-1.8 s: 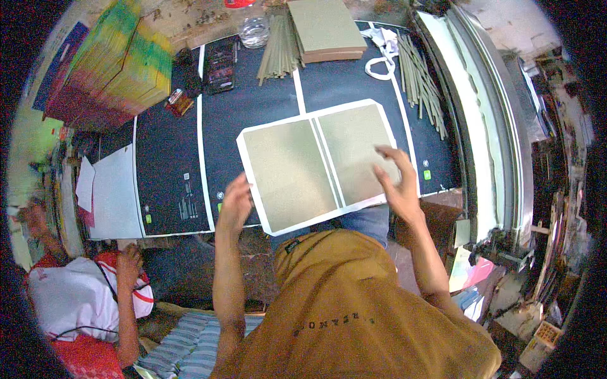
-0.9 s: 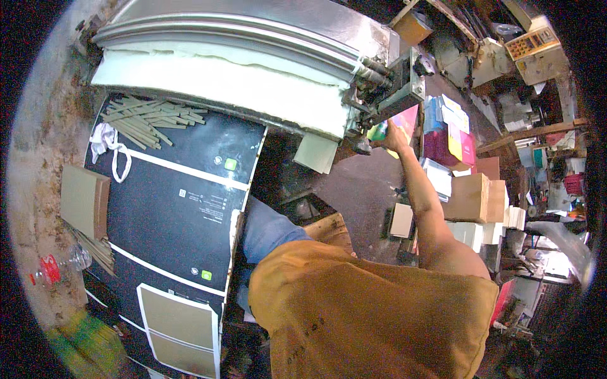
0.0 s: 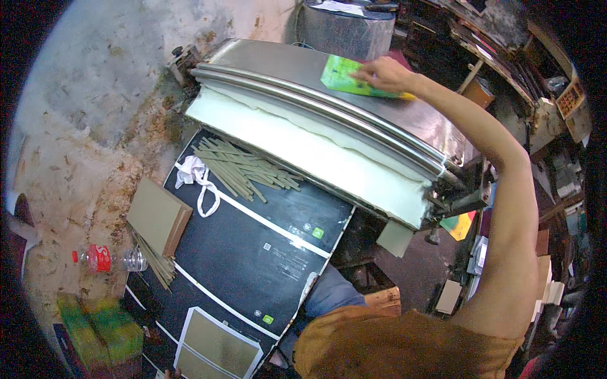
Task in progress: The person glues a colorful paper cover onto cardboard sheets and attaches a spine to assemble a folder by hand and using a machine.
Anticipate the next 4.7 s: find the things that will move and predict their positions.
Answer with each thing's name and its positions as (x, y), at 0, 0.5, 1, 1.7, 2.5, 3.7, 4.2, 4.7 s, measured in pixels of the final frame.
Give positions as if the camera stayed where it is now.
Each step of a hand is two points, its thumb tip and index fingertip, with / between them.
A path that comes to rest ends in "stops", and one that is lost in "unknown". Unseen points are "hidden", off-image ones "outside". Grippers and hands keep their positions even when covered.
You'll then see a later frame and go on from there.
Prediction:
paper cover with cardboard panels: (218, 349) outside stops
colorful paper cover: (365, 78) (367, 85) (357, 88) (307, 184) (235, 294) (229, 299) stops
grey cardboard sheet: hidden hidden hidden hidden (150, 219) (200, 297) (225, 303) (229, 309)
left hand: outside/(164, 368) (298, 168)/(293, 159) (342, 127)/(343, 134) (250, 234)/(259, 236) (255, 357)/(244, 357) (161, 343)/(137, 327) (227, 329)/(219, 327) (231, 329)/(223, 328)
right hand: (354, 80)/(356, 72) (352, 95)/(343, 67) unknown

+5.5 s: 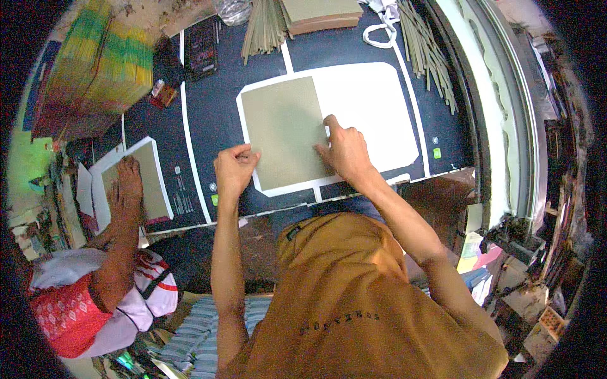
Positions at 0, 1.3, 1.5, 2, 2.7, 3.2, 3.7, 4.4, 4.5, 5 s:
cardboard spine strip: hidden hidden hidden hidden (243, 152) (346, 120) (329, 122) stops
left hand: (257, 153)/(246, 147) (306, 138)/(297, 116) (306, 137)/(296, 116) (290, 106)/(277, 94) (220, 158)/(219, 155) (321, 107)/(309, 83) (334, 125)/(326, 96) stops
right hand: (321, 147)/(328, 125) (370, 162)/(379, 129) (371, 162)/(379, 129) (373, 161)/(385, 127) (286, 143)/(282, 125) (348, 151)/(349, 160) (334, 150)/(336, 157) (364, 197)/(364, 192) (361, 194)/(363, 188) (348, 186)/(349, 175)

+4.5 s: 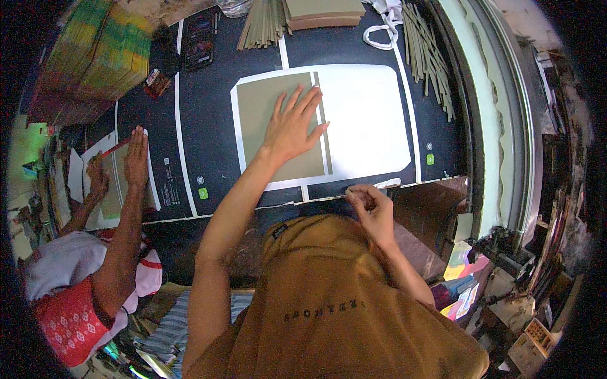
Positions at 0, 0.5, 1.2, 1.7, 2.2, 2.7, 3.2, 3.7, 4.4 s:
grey cardboard sheet: (322, 8) (322, 8) (322, 8) outside (414, 96) (400, 118) (378, 118) (363, 118) (360, 119)
left hand: (325, 126)/(319, 94) (326, 127)/(319, 94) (334, 119)/(318, 77) (303, 11)/(292, 5) (342, 78)/(333, 38) (332, 144)/(319, 100) (332, 139)/(317, 97) (340, 149)/(328, 110) (337, 149)/(327, 109)
right hand: (350, 196)/(352, 190) (337, 188)/(339, 177) (344, 189)/(345, 170) (389, 172)/(395, 158) (439, 105)/(444, 98) (425, 126)/(435, 119) (402, 117)/(415, 108) (387, 113)/(402, 105) (384, 115)/(400, 106)

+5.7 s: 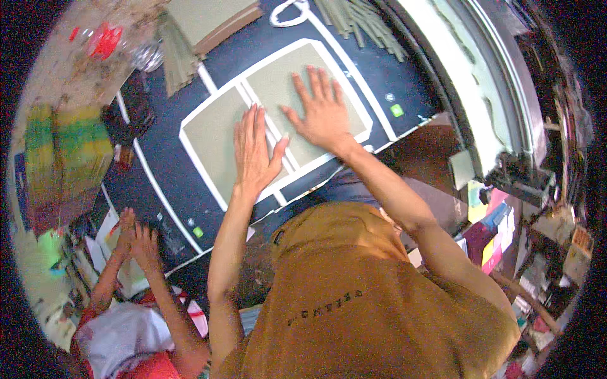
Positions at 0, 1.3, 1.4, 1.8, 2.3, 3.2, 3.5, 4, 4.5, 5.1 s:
left hand: (284, 140)/(260, 109) (288, 140)/(265, 110) (291, 141)/(268, 111) (286, 141)/(263, 113) (247, 144)/(226, 130) (241, 83)/(231, 64) (234, 93)/(227, 79) (247, 97)/(233, 80) (235, 120)/(216, 106) (267, 96)/(238, 73)
right hand: (285, 108)/(296, 73) (287, 108)/(292, 72) (289, 108)/(294, 72) (289, 112)/(292, 74) (291, 109)/(294, 73) (275, 71)/(264, 59) (289, 60)/(284, 46) (302, 67)/(304, 51) (275, 82)/(285, 47) (275, 85)/(282, 47)

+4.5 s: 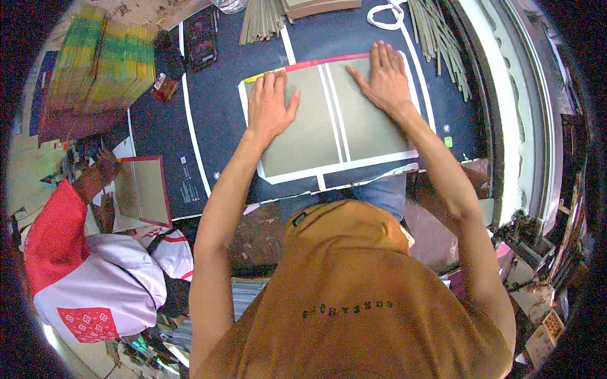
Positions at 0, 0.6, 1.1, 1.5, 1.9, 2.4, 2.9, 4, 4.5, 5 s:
colorful paper cover: (333, 114) (333, 114) (333, 114) (333, 114) (333, 114) (329, 111) (330, 124) (227, 147) (243, 154) (254, 149)
grey cardboard sheet: (294, 123) (294, 123) (294, 123) (294, 123) (294, 123) (289, 125) (288, 143) (194, 167) (209, 171) (219, 164)
cardboard spine strip: (335, 113) (335, 113) (335, 113) (335, 113) (335, 113) (332, 122) (334, 137) (219, 156) (234, 160) (241, 158)
grey cardboard sheet: (373, 107) (373, 107) (373, 107) (373, 107) (373, 107) (372, 106) (374, 114) (256, 137) (271, 144) (283, 142)
colorful paper cover: (491, 247) (491, 247) (491, 247) (491, 247) (491, 247) (491, 247) (491, 247) (483, 247) (558, 230) (569, 112)
left hand: (298, 93)/(283, 72) (337, 83)/(318, 51) (290, 95)/(257, 77) (299, 80)/(266, 63) (304, 91)/(275, 67) (276, 96)/(252, 83) (240, 214)/(249, 208) (178, 186)/(173, 183) (204, 179)/(193, 166) (221, 197)/(209, 176)
right hand: (348, 72)/(368, 45) (348, 75)/(367, 44) (302, 84)/(326, 50) (365, 70)/(381, 46) (369, 70)/(382, 53) (306, 87)/(321, 65) (255, 98)/(275, 78) (466, 234)/(478, 236) (570, 245)/(575, 240) unknown

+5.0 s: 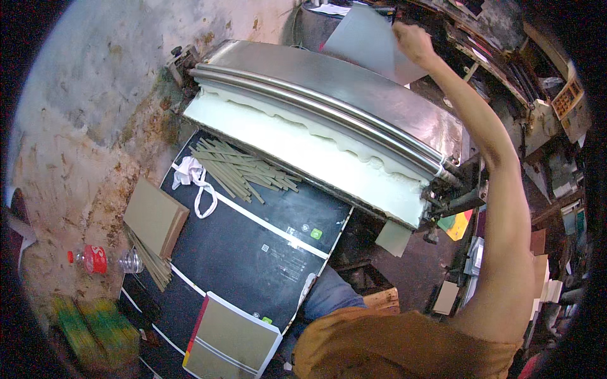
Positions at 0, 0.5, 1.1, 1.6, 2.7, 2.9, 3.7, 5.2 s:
colorful paper cover: (370, 45) (357, 79) (346, 84) (346, 85) (134, 241) (91, 245) (236, 297) (240, 274)
grey cardboard sheet: (152, 216) (152, 216) (152, 216) (152, 216) (152, 216) (152, 216) (152, 216) (233, 287)
left hand: outside/(211, 378) (228, 376)/(215, 367) (317, 132)/(314, 138) (326, 123)/(331, 137) (88, 303)/(86, 300) (90, 327)/(84, 325) (259, 358)/(249, 353) (222, 330)/(219, 331)
right hand: (388, 41)/(384, 36) (333, 74)/(340, 58) (337, 94)/(323, 79) (335, 75)/(324, 78) (135, 132)/(122, 129) (131, 135)/(108, 136) (315, 254)/(292, 255) (239, 302)/(241, 284)

